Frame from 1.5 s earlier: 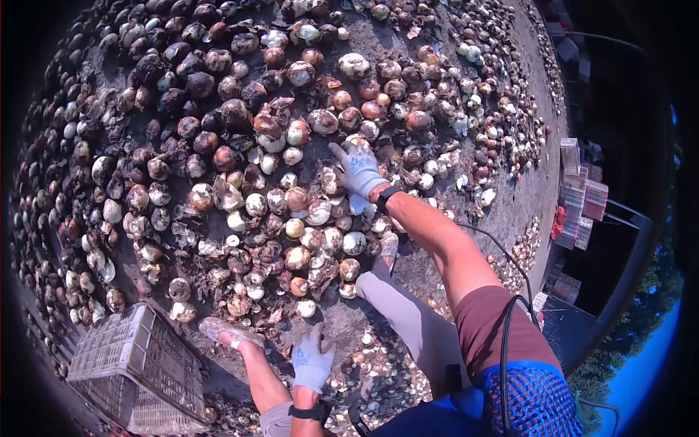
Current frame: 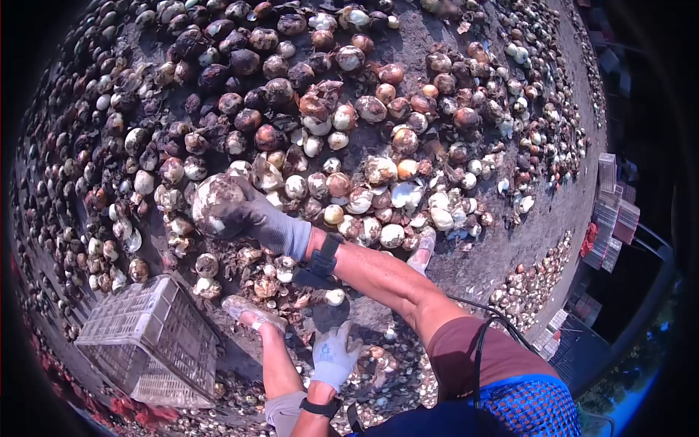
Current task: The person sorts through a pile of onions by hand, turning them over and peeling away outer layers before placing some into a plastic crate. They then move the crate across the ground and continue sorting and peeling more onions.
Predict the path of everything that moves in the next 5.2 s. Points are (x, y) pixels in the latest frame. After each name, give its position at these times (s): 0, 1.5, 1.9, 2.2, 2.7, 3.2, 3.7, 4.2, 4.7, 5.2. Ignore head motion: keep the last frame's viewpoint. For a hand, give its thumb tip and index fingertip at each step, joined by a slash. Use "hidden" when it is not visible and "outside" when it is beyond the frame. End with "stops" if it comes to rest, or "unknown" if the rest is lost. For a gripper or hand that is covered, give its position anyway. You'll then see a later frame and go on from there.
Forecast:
large pale dirty onion: (218, 204) (155, 313) (154, 354) stops
dark onion with loose skin: hidden (261, 100) (261, 100) (273, 96) (270, 102) (140, 248) (218, 326) (242, 330) (256, 329) (245, 315)
left hand: (359, 342)/(349, 324) (334, 366)/(331, 355) (340, 351)/(329, 327) (345, 347)/(334, 325) (354, 347)/(344, 324) (346, 350)/(335, 332) (236, 346)/(230, 325) (264, 337)/(236, 318) (264, 338)/(253, 313) (262, 329)/(227, 311)
right hand: (226, 212)/(217, 188) (122, 356)/(110, 315) (180, 206)/(167, 174) (283, 97)/(263, 82) (277, 106)/(266, 103) (166, 242)/(140, 235) (212, 324)/(201, 307) (251, 334)/(242, 310) (301, 263)/(296, 247) (236, 316)/(235, 286)

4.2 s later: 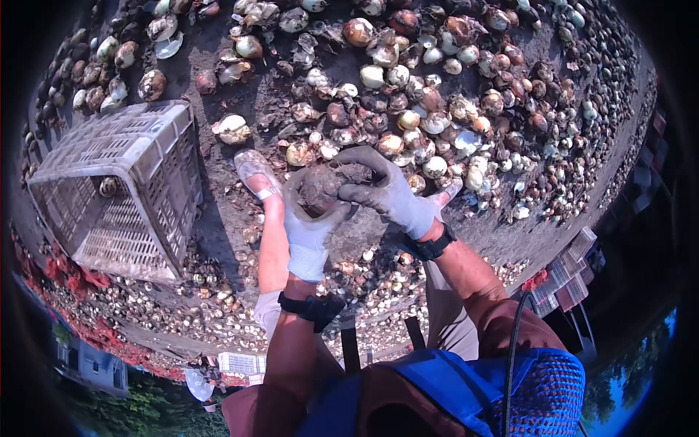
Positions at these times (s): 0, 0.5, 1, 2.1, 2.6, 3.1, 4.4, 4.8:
dark onion with loose skin: (322, 188) (335, 192) (332, 170) hidden hidden hidden hidden hidden
red and white patchy onion: (152, 84) (152, 84) (152, 84) (149, 79) (93, 125) (116, 185) stops
smooth reddish onion: outside outside outside outside outside outside outside (127, 48)
left hand: (348, 206)/(309, 171) (351, 206)/(331, 173) (347, 196)/(300, 158) (246, 208)/(241, 187) (293, 193)/(288, 176) (261, 190)/(254, 168) (261, 189)/(265, 165) (275, 189)/(273, 164)
right hand: (343, 196)/(338, 162) (394, 146)/(398, 128) (328, 166)/(327, 133) (143, 97)/(132, 103) unknown

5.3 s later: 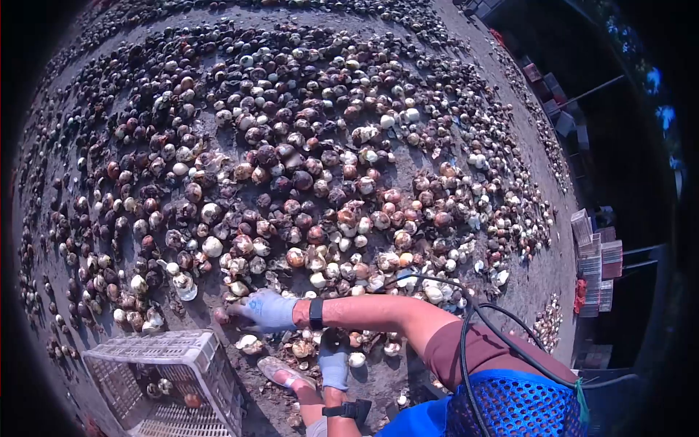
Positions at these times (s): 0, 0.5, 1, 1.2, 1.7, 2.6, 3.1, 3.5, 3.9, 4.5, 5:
white plastic crate: (164, 388) (164, 388) (164, 388) (164, 388) (164, 388) (165, 384) (174, 364) (157, 372) (135, 400) (134, 408) (129, 413)
left hand: (347, 336)/(335, 326) (378, 344)/(374, 340) (378, 356)/(366, 351) (357, 381)/(351, 378) outside outside outside outside outside outside unknown
right hand: (250, 327)/(232, 309) (501, 328)/(500, 327) (482, 342)/(479, 340) (493, 338)/(489, 334) (458, 323)/(452, 313) (212, 428)/(203, 417) (223, 411)/(214, 404) (201, 436)/(195, 427) unknown

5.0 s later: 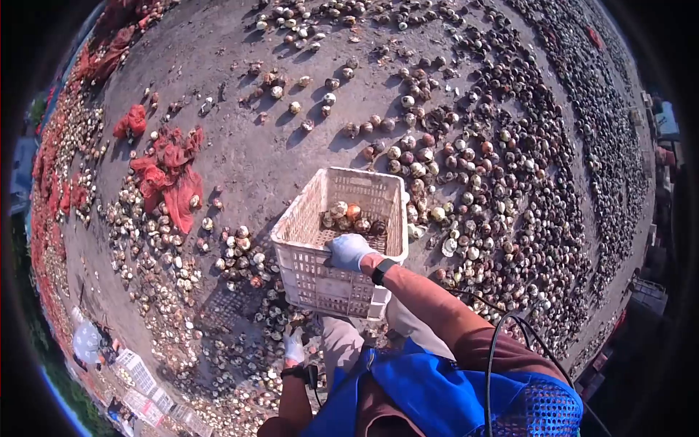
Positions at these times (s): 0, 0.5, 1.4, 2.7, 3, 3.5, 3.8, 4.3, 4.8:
white plastic crate: (342, 240) (299, 217) (258, 170) stops
small dark red onion: hidden hidden hidden (423, 141) (428, 140) (433, 213) (444, 213) (444, 213) hidden
round white onion: hidden hidden hidden (407, 185) (407, 185) (407, 185) (407, 185) (409, 185) (402, 130)
left hand: (299, 331)/(301, 326) (245, 272)/(249, 270) (306, 222)/(305, 220) (411, 189)/(410, 182) (407, 197)/(407, 188) (408, 194)/(408, 185) (406, 203)/(406, 194) (409, 200)/(409, 191) (404, 197)/(402, 191)
right hand: (329, 264)/(338, 254) (248, 232)/(255, 220) (364, 226)/(367, 221) (420, 151)/(424, 145) (425, 150)/(431, 146) (433, 234)/(435, 227) (412, 219)/(418, 211) (407, 189)/(411, 184) (410, 132)/(398, 130)

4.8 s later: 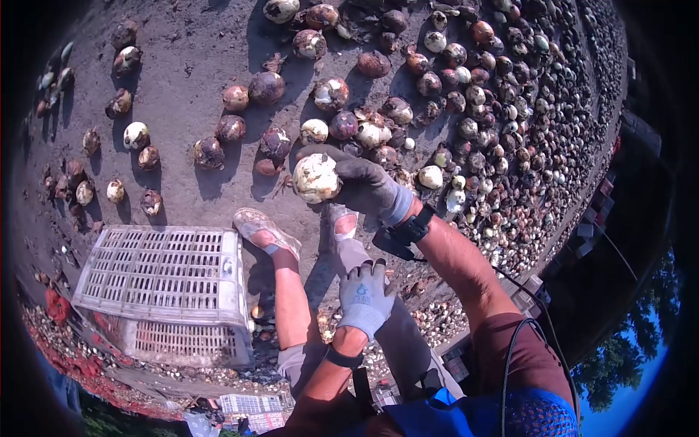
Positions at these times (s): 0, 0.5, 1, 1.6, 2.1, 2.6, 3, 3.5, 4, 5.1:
round white onion: (317, 177) (158, 346) hidden hidden hidden hidden hidden hidden hidden hidden
large purple-red onion: (266, 88) (266, 88) (252, 84) (208, 153) (174, 236) (159, 336) hidden hidden hidden hidden
orange-brown onion: (321, 16) (321, 16) (321, 16) (321, 16) (321, 16) (321, 16) (314, 10) (277, 65) (278, 179) (204, 182)
left hand: (391, 286)/(379, 262) (401, 279)/(389, 262) (388, 287)/(377, 260) (392, 290)/(381, 262) (398, 294)/(386, 268) (398, 287)/(386, 256) (391, 285)/(381, 252) (390, 281)/(379, 247) (280, 248)/(253, 234) (275, 247)/(292, 239)
right hand: (343, 166)/(300, 153) (193, 336)/(151, 306) (245, 100)/(251, 68) (235, 188)/(207, 164) (173, 273)/(153, 211) (265, 131)/(253, 91) (306, 21)/outside (295, 43)/(262, 55) (266, 202)/(265, 152) (200, 189)/(191, 149)

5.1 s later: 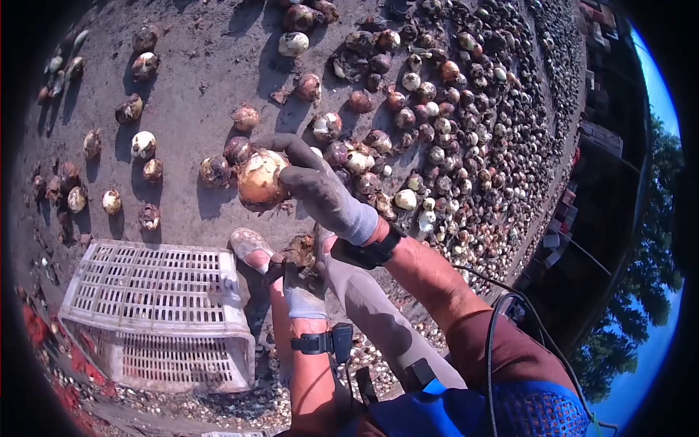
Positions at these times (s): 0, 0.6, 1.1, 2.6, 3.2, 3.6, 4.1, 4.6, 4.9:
dark purple-brown onion: (238, 150) (226, 163) (164, 241) hidden hidden hidden hidden hidden hidden
yellowish white onion: (111, 201) (111, 201) (111, 201) (111, 201) (80, 199) (104, 169) (99, 394) hidden hidden
left hand: (285, 257)/(298, 250) (308, 259)/(318, 250) (306, 256)/(316, 249) (205, 303)/(188, 290) (117, 305)/(119, 310) (118, 304)/(121, 313) (108, 311)/(108, 316) (176, 326)/(168, 318) (165, 325)/(158, 313)
right hand: (281, 175)/(257, 148) (235, 172)/(215, 151) (164, 271)/(137, 228) (103, 284)/(91, 268) (76, 231)/(69, 231) (88, 199)/(85, 194) unknown

